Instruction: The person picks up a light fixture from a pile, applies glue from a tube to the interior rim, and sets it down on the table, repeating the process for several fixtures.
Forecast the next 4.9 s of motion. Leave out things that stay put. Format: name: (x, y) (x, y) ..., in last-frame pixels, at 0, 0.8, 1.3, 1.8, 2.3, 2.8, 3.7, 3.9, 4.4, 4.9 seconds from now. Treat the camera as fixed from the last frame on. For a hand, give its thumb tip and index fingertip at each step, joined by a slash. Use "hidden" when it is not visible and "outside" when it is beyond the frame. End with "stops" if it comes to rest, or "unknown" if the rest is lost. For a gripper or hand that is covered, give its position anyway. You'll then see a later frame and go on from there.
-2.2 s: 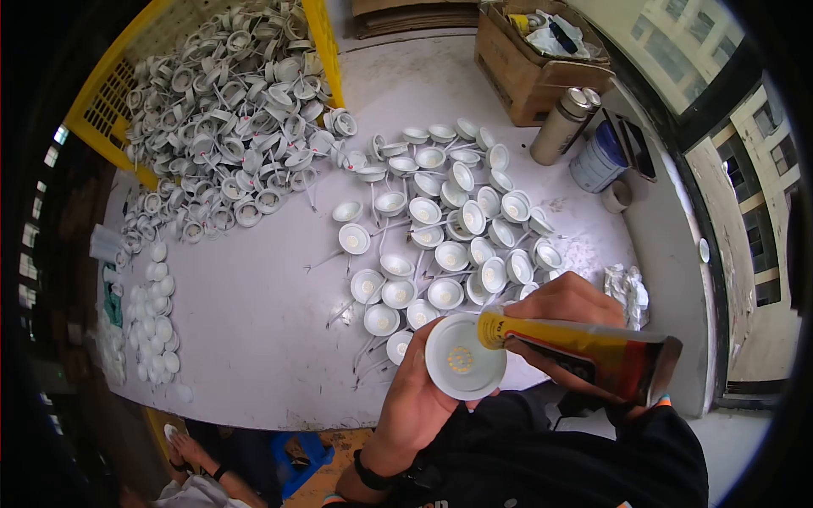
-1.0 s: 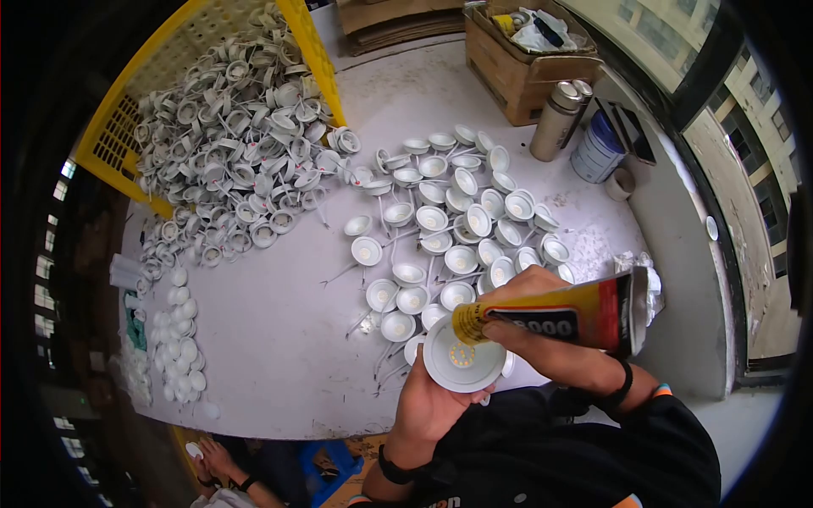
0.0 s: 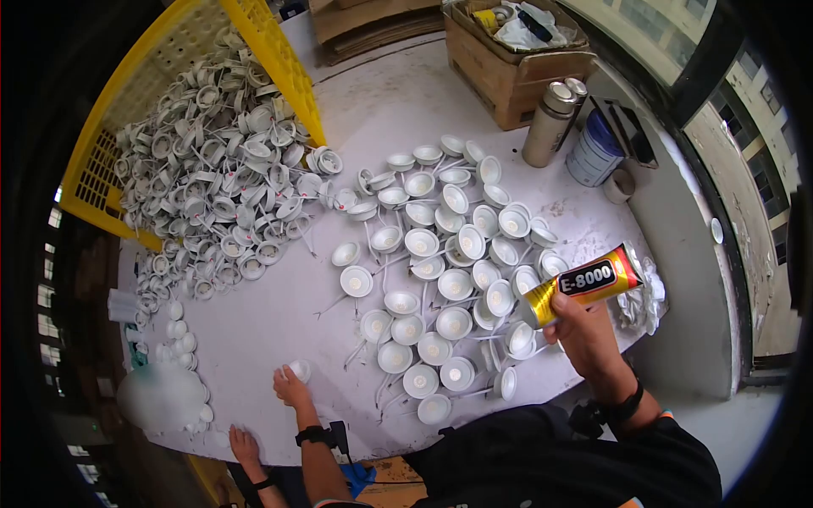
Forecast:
yellow E-8000 glue tube: (583, 283) (591, 256) (594, 324) (568, 389) (565, 390) (580, 393) (573, 405) (576, 403) (574, 406) (565, 378)
round white light fixture: (297, 372) (249, 401) hidden hidden hidden hidden hidden hidden hidden hidden
round white light fixture: (471, 241) (440, 237) (471, 359) (469, 412) (472, 413) (478, 414) (474, 415) (472, 415) (458, 416) (465, 419)
left hand: (284, 366)/(282, 371) (463, 243)/(451, 238) (424, 351)/(468, 335) (423, 400)/(459, 371) (425, 403)/(464, 371) (429, 400)/(465, 373) (426, 401)/(465, 371) (424, 401)/(463, 372) (417, 415)/(429, 374) (440, 425)/(435, 377)
right hand: (559, 298)/(553, 288) (576, 260)/(571, 257) (556, 343)/(552, 316) (501, 406)/(505, 369) (505, 402)/(503, 370) (519, 381)/(519, 364) (505, 404)/(504, 387) (504, 403)/(500, 387) (522, 404)/(514, 384) (502, 430)/(507, 406)

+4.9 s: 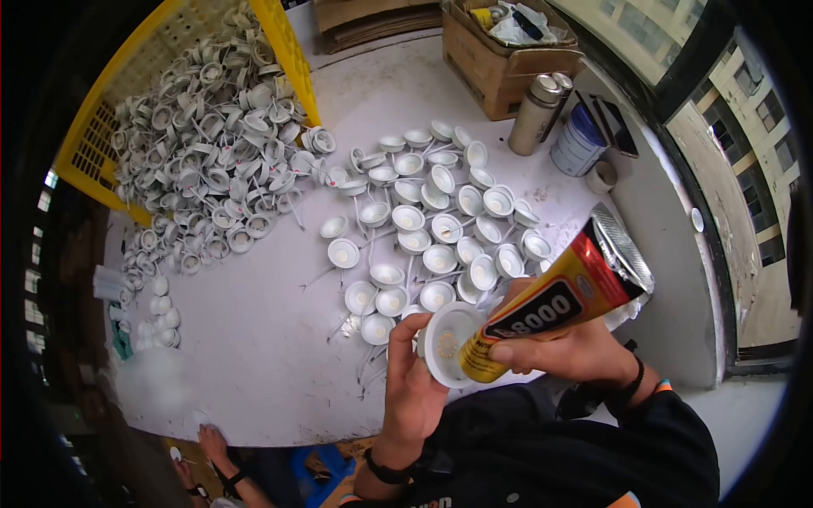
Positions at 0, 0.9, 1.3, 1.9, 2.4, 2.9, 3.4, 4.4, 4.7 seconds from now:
yellow E-8000 glue tube: (554, 302) (546, 288) (531, 262) (566, 271) (620, 307) (601, 267) (593, 258) (579, 342) (568, 353)
round white light fixture: (457, 345) (412, 360) (296, 371) (253, 392) (253, 392) (253, 392) (253, 392) hidden hidden
round white light fixture: hidden hidden hidden hidden hidden hidden (447, 359) (460, 378) (466, 382)
left hand: (430, 362)/(424, 316) (376, 352)/(424, 332) (287, 361)/(295, 361) (302, 363)/(276, 359) (479, 364)/(467, 358) (486, 364)/(478, 360) (444, 368)/(449, 351) (412, 371)/(454, 345) (416, 376)/(453, 352)
right hand: (495, 356)/(498, 336) (506, 322)/(498, 296) (523, 267)/(505, 257) (551, 276)/(524, 268) (609, 313)/(593, 302) (586, 271)/(567, 256) (578, 265)/(556, 251) (516, 375)/(514, 334) (502, 384)/(499, 338)

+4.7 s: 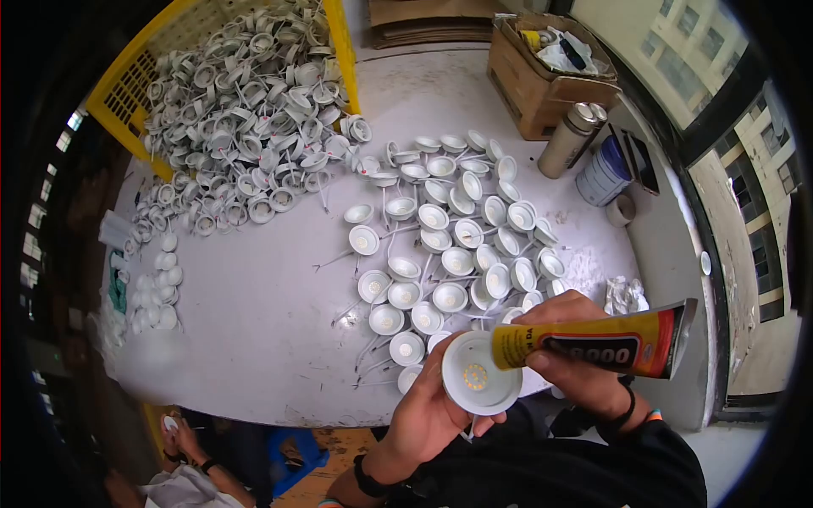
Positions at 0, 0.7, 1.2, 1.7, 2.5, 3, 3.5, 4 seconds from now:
yellow E-8000 glue tube: (591, 344) (588, 349) (584, 362) (584, 373) (577, 338) (557, 342) (575, 308) (568, 301)
round white light fixture: (481, 372) (482, 378) (482, 379) (466, 372) (479, 371) (465, 363) (437, 364) (288, 354)
left hand: (434, 360)/(473, 341) (436, 365)/(471, 338) (437, 367)/(470, 339) (419, 365)/(452, 337) (441, 368)/(460, 331) (420, 357)/(468, 339) (399, 353)/(444, 328) (273, 347)/(290, 347)
right hand: (527, 368)/(528, 325) (523, 366)/(525, 328) (512, 371)/(516, 345) (524, 370)/(526, 341) (518, 388)/(518, 369) (497, 352)/(495, 332) (538, 336)/(526, 313) (541, 318)/(531, 313)

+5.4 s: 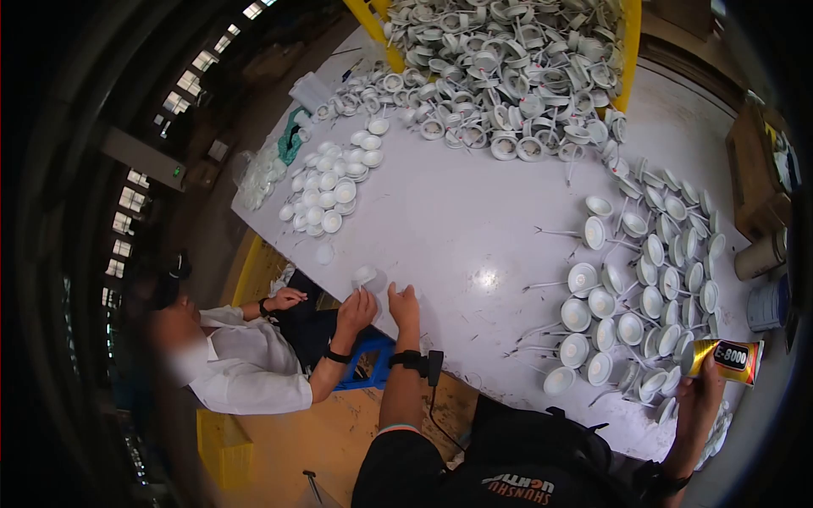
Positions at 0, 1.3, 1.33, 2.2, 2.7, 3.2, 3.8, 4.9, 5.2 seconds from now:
yellow E-8000 glue tube: (724, 359) (734, 406) (736, 405) (731, 404) (727, 411) (728, 417) (733, 411) (731, 375) (728, 363)
round white light fixture: (559, 381) (615, 390) (620, 392) (656, 401) (656, 404) (655, 400) (666, 390) (562, 310) (474, 271)
left hand: (409, 286)/(394, 282) (591, 369)/(615, 379) (594, 367)/(620, 376) (637, 371)/(656, 372) (634, 374)/(655, 375) (634, 372)/(654, 372) (635, 360)/(659, 359) (522, 291)/(551, 291) (459, 260)/(463, 269)
right hand: (713, 356)/(707, 347) (721, 415)/(713, 392) (720, 415)/(713, 392) (700, 400)/(710, 371) (695, 403)/(706, 374) (695, 398)/(710, 378) (698, 427)/(701, 399) (710, 377)/(707, 367) (708, 364)/(704, 358)

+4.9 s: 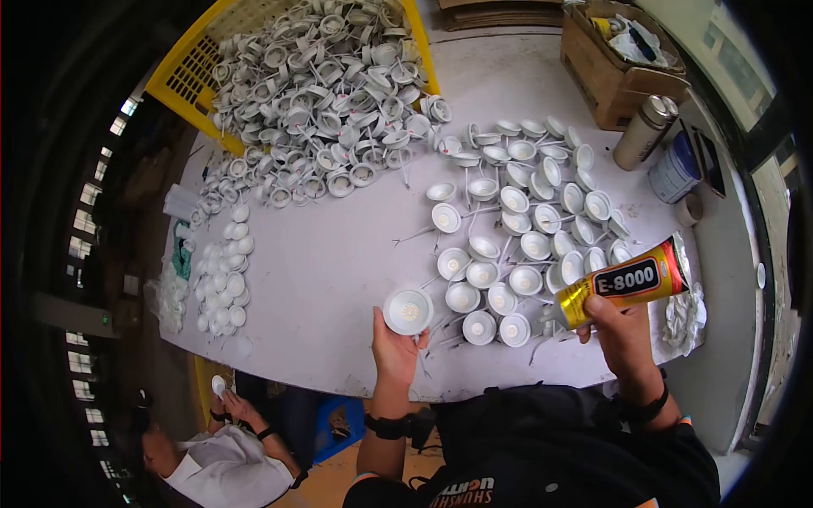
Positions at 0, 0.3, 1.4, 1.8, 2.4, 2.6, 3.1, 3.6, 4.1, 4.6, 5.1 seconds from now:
yellow E-8000 glue tube: (624, 282) (618, 269) (641, 262) (651, 272) (652, 292) (656, 289) (665, 299) (650, 327) (647, 329) (639, 342) (642, 351)
round white light fixture: (408, 311) (351, 306) (339, 300) (339, 300) (339, 300) (339, 300) (339, 300) hidden hidden hidden hidden
round white light fixture: (483, 248) (483, 248) (486, 245) (497, 278) (510, 311) (512, 313) (542, 340) (554, 350) (555, 349) (554, 347) (541, 346)
left hand: (376, 309)/(406, 296) (338, 302)/(349, 307) (480, 243)/(463, 251) (486, 273)/(494, 270) (504, 300)/(501, 295) (485, 303)/(500, 303) (493, 326)/(543, 320) (509, 336)/(548, 323) (512, 337)/(551, 324) (512, 335)/(553, 327) (497, 342)/(528, 316)
right hand: (591, 300)/(587, 290) (588, 286)/(585, 279) (615, 272)/(610, 269) (632, 281)/(621, 271) (632, 303)/(621, 295) (634, 301)/(624, 291) (640, 316)/(628, 288) (594, 339)/(601, 304) (588, 334)/(597, 304) (578, 345)/(583, 323) (602, 340)/(599, 317)

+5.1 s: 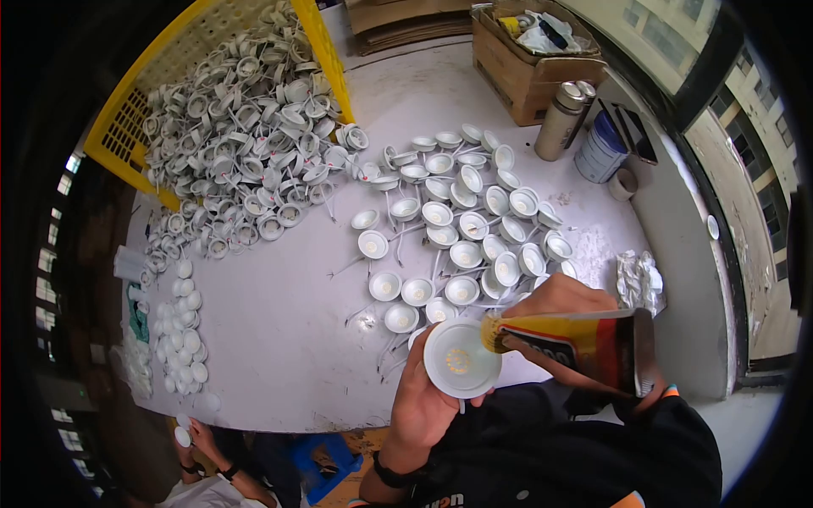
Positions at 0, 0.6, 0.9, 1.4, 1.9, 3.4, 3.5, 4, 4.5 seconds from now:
yellow E-8000 glue tube: (569, 345) (546, 318) (553, 313) (556, 287) (551, 269) (570, 288) (570, 289) (566, 287) (562, 288)
round white light fixture: (462, 358) (471, 362) (469, 360) (368, 343) (299, 340) (281, 346) stops
round white light fixture: (385, 286) (385, 286) (385, 286) (385, 286) (385, 286) (383, 317) (381, 318) (384, 329) (376, 333)
left hand: (420, 361)/(451, 329) (414, 361)/(461, 332) (412, 354)/(458, 331) (339, 343)/(376, 329) (285, 335)/(280, 339) (377, 321)/(372, 309) (380, 321)/(379, 310) (374, 320)/(389, 311) (389, 322)/(381, 317)
right hand: (524, 343)/(510, 322) (489, 362)/(483, 339) (490, 337)/(488, 314) (522, 308)/(508, 288) (521, 288)/(509, 275) (544, 310)/(530, 292) stops

